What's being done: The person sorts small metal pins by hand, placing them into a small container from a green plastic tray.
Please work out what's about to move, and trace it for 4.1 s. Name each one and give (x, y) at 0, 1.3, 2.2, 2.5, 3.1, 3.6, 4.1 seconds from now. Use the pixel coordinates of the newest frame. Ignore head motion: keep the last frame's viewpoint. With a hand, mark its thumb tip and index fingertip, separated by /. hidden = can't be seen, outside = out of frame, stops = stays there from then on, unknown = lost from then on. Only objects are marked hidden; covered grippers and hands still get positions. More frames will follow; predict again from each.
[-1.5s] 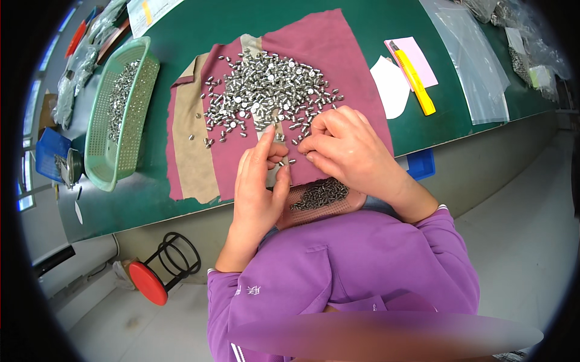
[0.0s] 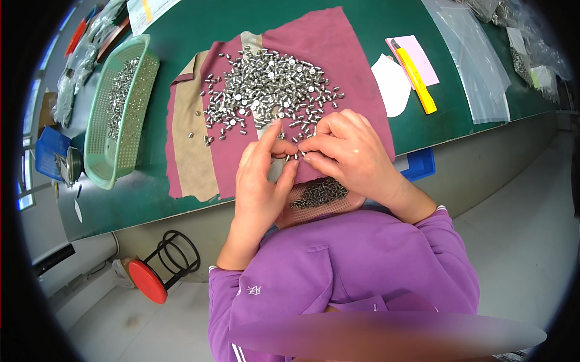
right hand: (310, 159)/(309, 148) (312, 165)/(312, 154) (315, 157)/(317, 145) (315, 160)/(316, 150) (318, 161)/(317, 149) (318, 160)/(324, 148) (317, 166)/(318, 148)

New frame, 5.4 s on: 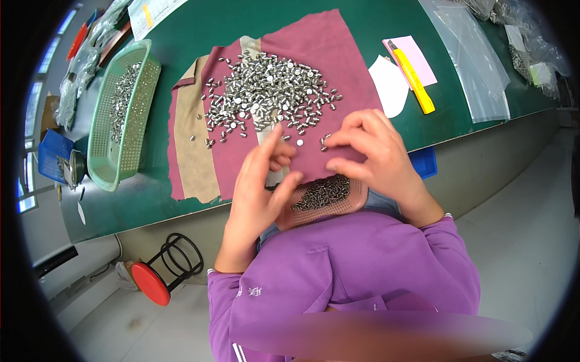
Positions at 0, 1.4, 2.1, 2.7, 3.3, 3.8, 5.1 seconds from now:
left hand: (300, 182)/(284, 127) (296, 166)/(287, 119) (294, 166)/(280, 119) (298, 164)/(282, 119) (297, 170)/(287, 122) (291, 171)/(279, 121) (292, 162)/(287, 121)
right hand: (332, 168)/(333, 148) (317, 159)/(317, 147) (318, 158)/(315, 145) (312, 159)/(315, 149) (313, 166)/(313, 155) (332, 163)/(331, 138) (318, 153)/(321, 142)

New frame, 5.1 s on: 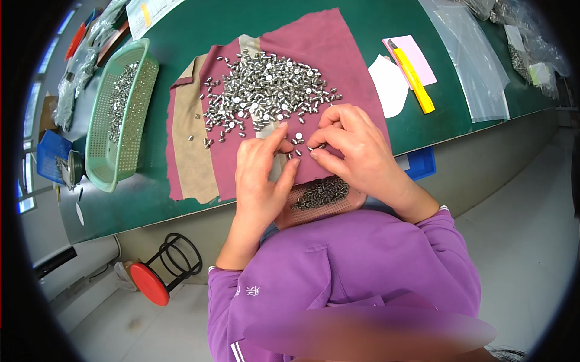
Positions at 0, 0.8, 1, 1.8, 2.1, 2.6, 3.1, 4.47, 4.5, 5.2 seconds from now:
small bunch of metal pins: (302, 152) (303, 151) (303, 151) (302, 152) (305, 157) (306, 157) (312, 181) hidden hidden hidden
left hand: (291, 162)/(286, 121) (292, 162)/(290, 126) (294, 159)/(290, 122) (297, 158)/(278, 119) (298, 163)/(282, 120) (297, 168)/(281, 120) (303, 190)/(296, 136) (293, 160)/(284, 116) (294, 161)/(286, 117) (294, 163)/(277, 119)
right hand: (317, 152)/(319, 142) (325, 153)/(319, 145) (318, 153)/(311, 142) (311, 151)/(308, 139) (311, 156)/(308, 142) (314, 161)/(303, 137) (318, 179)/(303, 156) (314, 156)/(316, 146) (314, 156)/(316, 146) (324, 154)/(315, 146)

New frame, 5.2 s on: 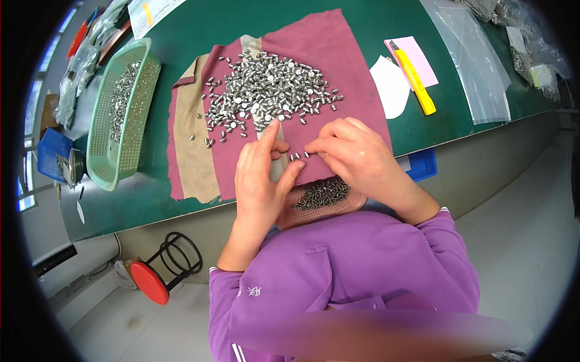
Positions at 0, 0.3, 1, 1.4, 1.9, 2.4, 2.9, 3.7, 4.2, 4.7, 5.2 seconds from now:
small bunch of metal pins: hidden hidden hidden hidden hidden hidden hidden hidden (304, 138) (309, 146) (308, 156)
left hand: (295, 163)/(279, 119) (302, 162)/(289, 118) (303, 162)/(295, 117) (302, 165)/(289, 119) (301, 163)/(291, 119) (297, 168)/(284, 121) (299, 169)/(283, 120) (294, 174)/(278, 124) (301, 150)/(294, 106) (301, 159)/(298, 123) (300, 162)/(302, 125)
right hand: (325, 155)/(316, 147) (327, 150)/(318, 135) (322, 155)/(322, 142) (322, 159)/(321, 145) (321, 162)/(321, 150) (318, 165)/(319, 152) (319, 167)/(316, 148) (327, 169)/(322, 147) (315, 142)/(309, 121) (322, 154)/(325, 143) (319, 158)/(320, 145)

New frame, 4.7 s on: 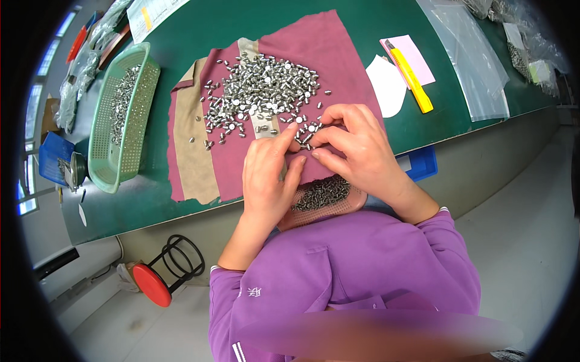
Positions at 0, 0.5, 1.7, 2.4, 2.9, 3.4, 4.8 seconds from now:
small bunch of metal pins: (306, 147) (306, 156) (307, 155) (305, 155) (304, 162) (304, 161) hidden

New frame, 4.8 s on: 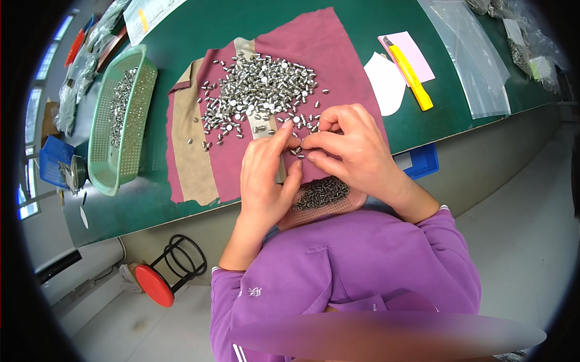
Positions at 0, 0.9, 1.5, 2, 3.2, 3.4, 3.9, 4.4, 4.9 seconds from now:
small bunch of metal pins: hidden hidden hidden hidden hidden hidden hidden (299, 139) (299, 155)
left hand: (296, 162)/(289, 119) (288, 160)/(279, 118) (285, 163)/(267, 122) (287, 160)/(268, 118) (290, 168)/(278, 120) (286, 169)/(274, 123) (298, 189)/(287, 136) (297, 154)/(280, 106) (290, 163)/(284, 120)
right hand: (316, 156)/(315, 145) (308, 157)/(306, 144) (312, 154)/(311, 142) (309, 157)/(306, 143) (308, 164)/(311, 149) (309, 165)/(312, 150) (327, 176)/(326, 158) (307, 147)/(306, 129) (313, 158)/(313, 148)

